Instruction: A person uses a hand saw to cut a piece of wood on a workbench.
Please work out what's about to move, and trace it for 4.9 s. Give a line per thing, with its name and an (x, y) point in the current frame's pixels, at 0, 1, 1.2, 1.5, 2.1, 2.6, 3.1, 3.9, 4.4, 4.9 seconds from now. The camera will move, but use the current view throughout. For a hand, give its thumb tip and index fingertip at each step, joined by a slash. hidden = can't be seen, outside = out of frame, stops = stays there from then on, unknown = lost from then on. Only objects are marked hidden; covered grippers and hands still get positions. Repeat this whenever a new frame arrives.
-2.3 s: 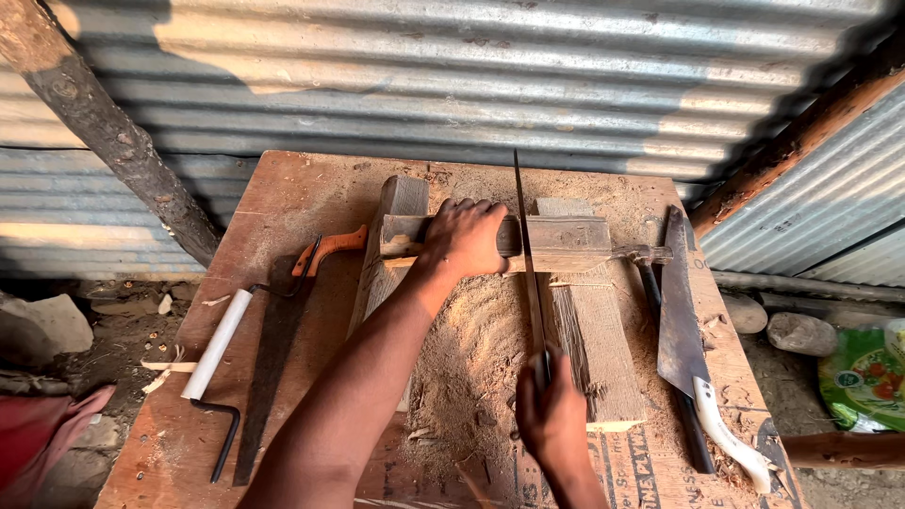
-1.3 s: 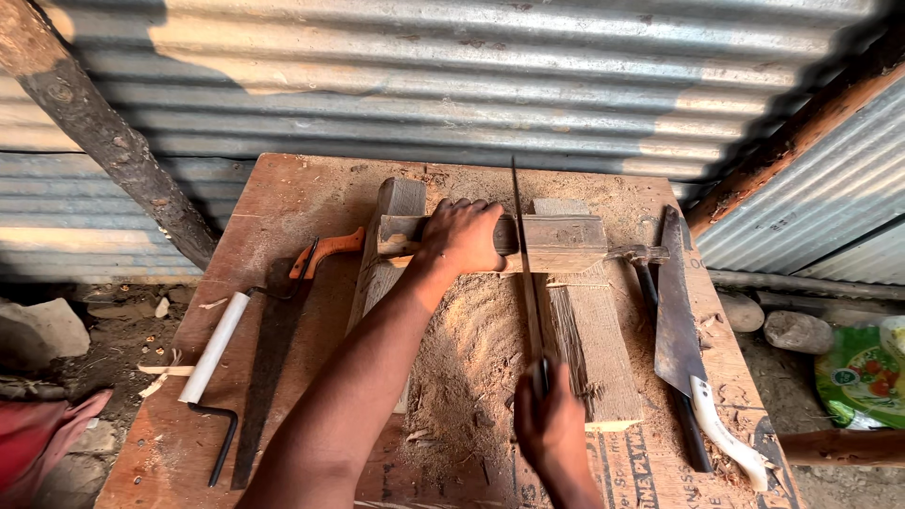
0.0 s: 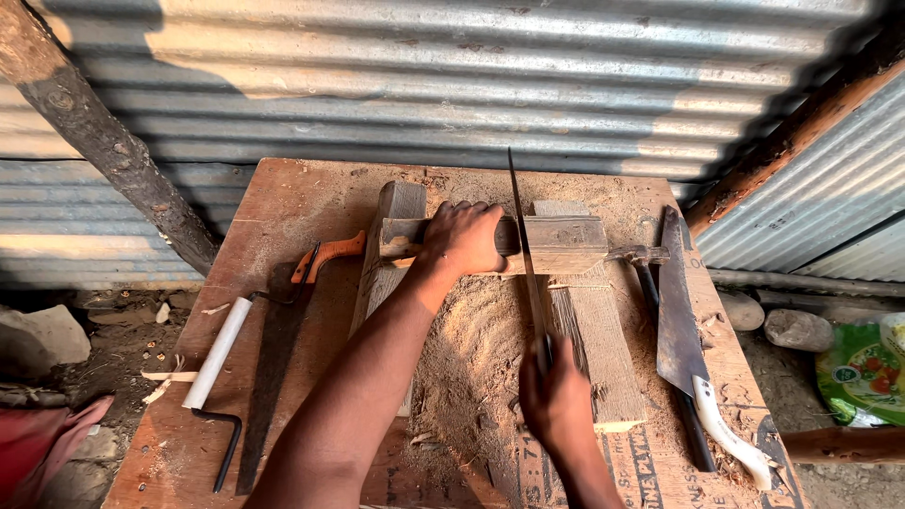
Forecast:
hand saw with black handle: (530, 279) (535, 309) (529, 273) (531, 302) (530, 271) (529, 268) (533, 317) (530, 293) (526, 265) (534, 317)
right hand: (531, 351)/(535, 344) (533, 393)/(541, 374) (529, 347)/(536, 346) (529, 386)/(536, 371) (533, 342)/(533, 339) (529, 340)/(534, 343) (531, 404)/(532, 390) (529, 369)/(533, 380) (527, 343)/(526, 338) (532, 407)/(534, 393)

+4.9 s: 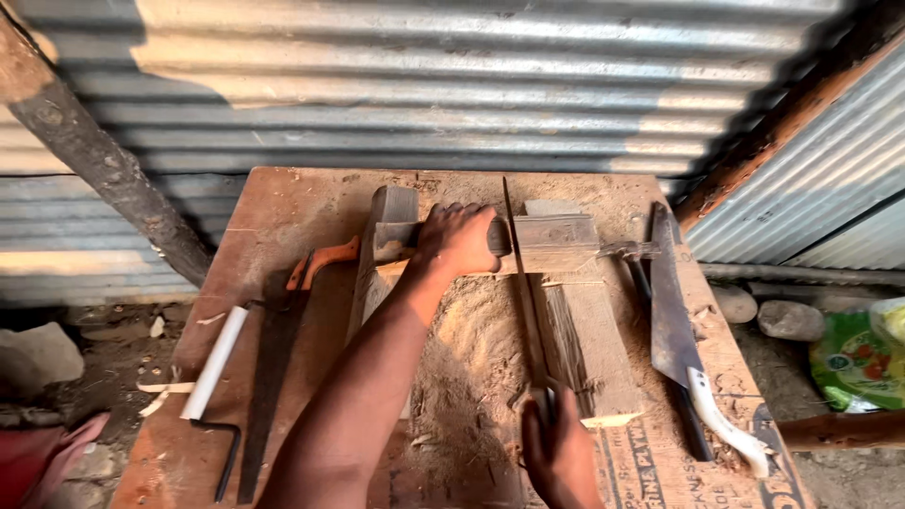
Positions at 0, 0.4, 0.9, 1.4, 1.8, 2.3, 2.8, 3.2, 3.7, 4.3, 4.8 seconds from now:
hand saw with black handle: (527, 317) (518, 263) (522, 285) (524, 287) (519, 256) (516, 259) (522, 298) (523, 290) (520, 269) (521, 275) (527, 301)
right hand: (529, 407)/(531, 392) (519, 337)/(525, 333) (525, 366)/(525, 365) (529, 368)/(535, 362) (514, 336)/(523, 322) (516, 335)/(524, 340) (523, 379)/(525, 373) (527, 368)/(527, 369) (527, 346)/(526, 345) (522, 351)/(525, 360) (529, 381)/(529, 390)

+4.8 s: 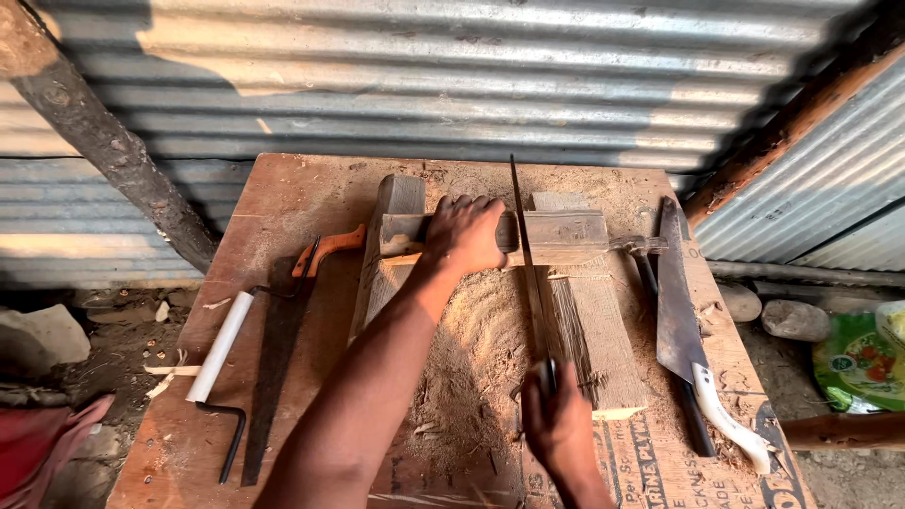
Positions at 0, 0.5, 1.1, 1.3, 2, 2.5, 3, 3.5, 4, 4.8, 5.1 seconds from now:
hand saw with black handle: (533, 294) (535, 312) (530, 306) (530, 291) (530, 286) (532, 314) (529, 298) (524, 263) (523, 251) (526, 268) (533, 304)
right hand: (533, 374)/(532, 383) (532, 398)/(539, 391) (531, 392)/(534, 393) (533, 370)/(533, 376) (538, 363)/(531, 372) (533, 401)/(533, 407) (530, 381)/(538, 389) (527, 332)/(530, 342) (517, 322)/(527, 321) (527, 338)/(525, 344) (535, 388)/(548, 399)

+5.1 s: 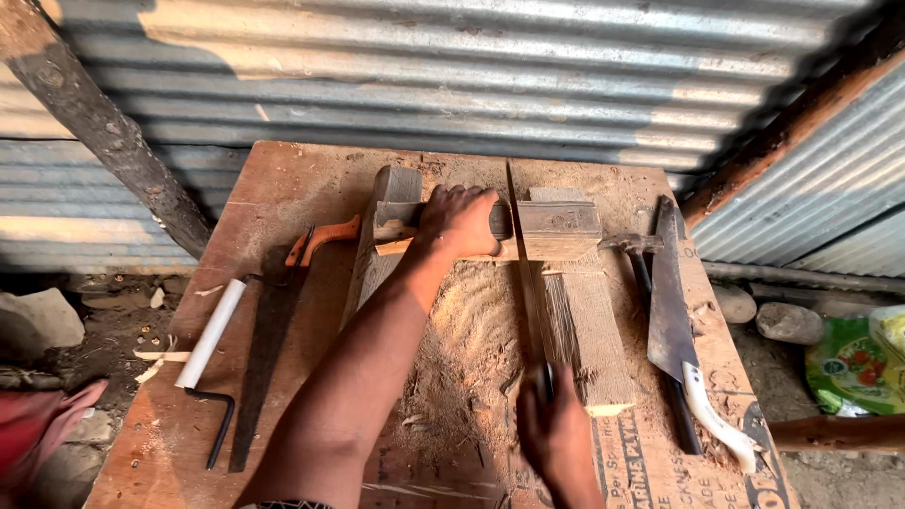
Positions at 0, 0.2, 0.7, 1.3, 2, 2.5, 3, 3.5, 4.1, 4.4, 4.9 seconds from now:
hand saw with black handle: (529, 297) (519, 241) (524, 271) (525, 270) (524, 244) (527, 272) (531, 306) (524, 274) (524, 266) (528, 279) (533, 305)
right hand: (528, 381)/(541, 392) (515, 310)/(523, 308) (524, 345)/(528, 354) (524, 343)/(527, 349) (524, 313)/(533, 320) (528, 349)/(528, 356) (527, 393)/(534, 400) (522, 351)/(528, 353) (524, 343)/(533, 347) (528, 355)/(534, 371) (531, 394)/(534, 404)

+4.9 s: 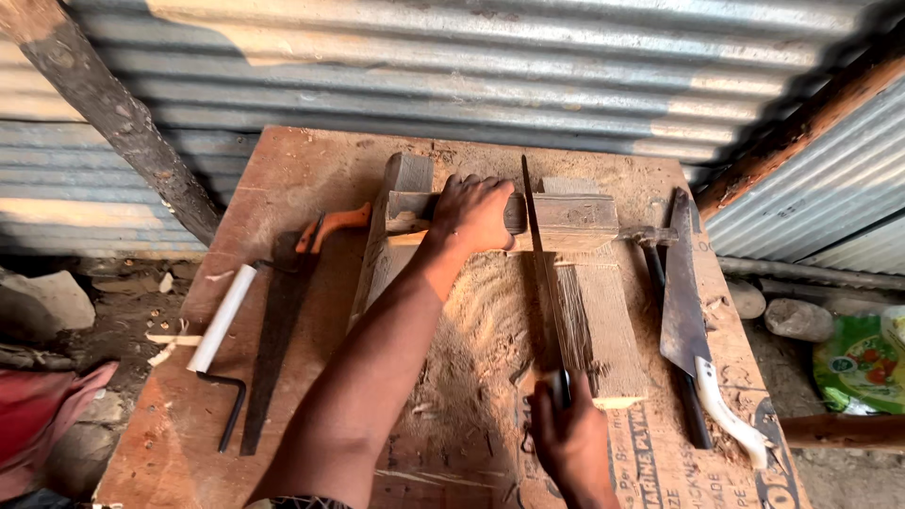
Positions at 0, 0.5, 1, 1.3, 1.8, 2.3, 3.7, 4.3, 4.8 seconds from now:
hand saw with black handle: (546, 298) (540, 288) (538, 272) (536, 246) (536, 270) (535, 277) (530, 256) (533, 261) (531, 248)
left hand: (511, 247)/(504, 197) (506, 242)/(501, 197) (507, 241)/(502, 199) (513, 247)/(502, 200) (514, 232)/(512, 185) (518, 203)/(498, 184) (507, 215)/(494, 203) stops
right hand: (542, 387)/(545, 397) (534, 375)/(537, 381) (533, 352)/(541, 362) (534, 321)/(540, 330) (533, 349)/(538, 358) (529, 370)/(552, 316) (517, 336)/(527, 332) (525, 344)/(527, 348) (517, 324)/(528, 324)

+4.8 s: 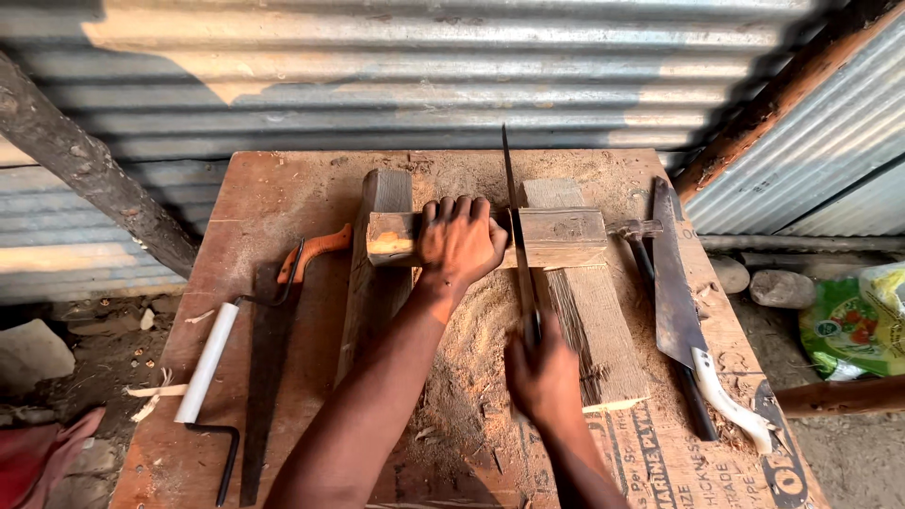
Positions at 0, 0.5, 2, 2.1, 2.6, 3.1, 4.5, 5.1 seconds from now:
hand saw with black handle: (520, 256) (521, 248) (525, 282) (526, 276) (526, 262) (525, 269) (525, 261) (523, 253)
left hand: (494, 229)/(481, 217) (494, 228)/(481, 214) (495, 226)/(479, 207) (497, 225)/(481, 210) (496, 224)/(481, 211) (497, 207)/(477, 208) (493, 206)/(477, 209) (491, 198)/(476, 225)
right hand: (515, 335)/(525, 334) (511, 332)/(521, 309) (523, 369)/(526, 352) (526, 360)/(536, 333) (526, 350)/(545, 309) (522, 352)/(536, 314) (525, 344)/(539, 305) (519, 337)/(533, 302)

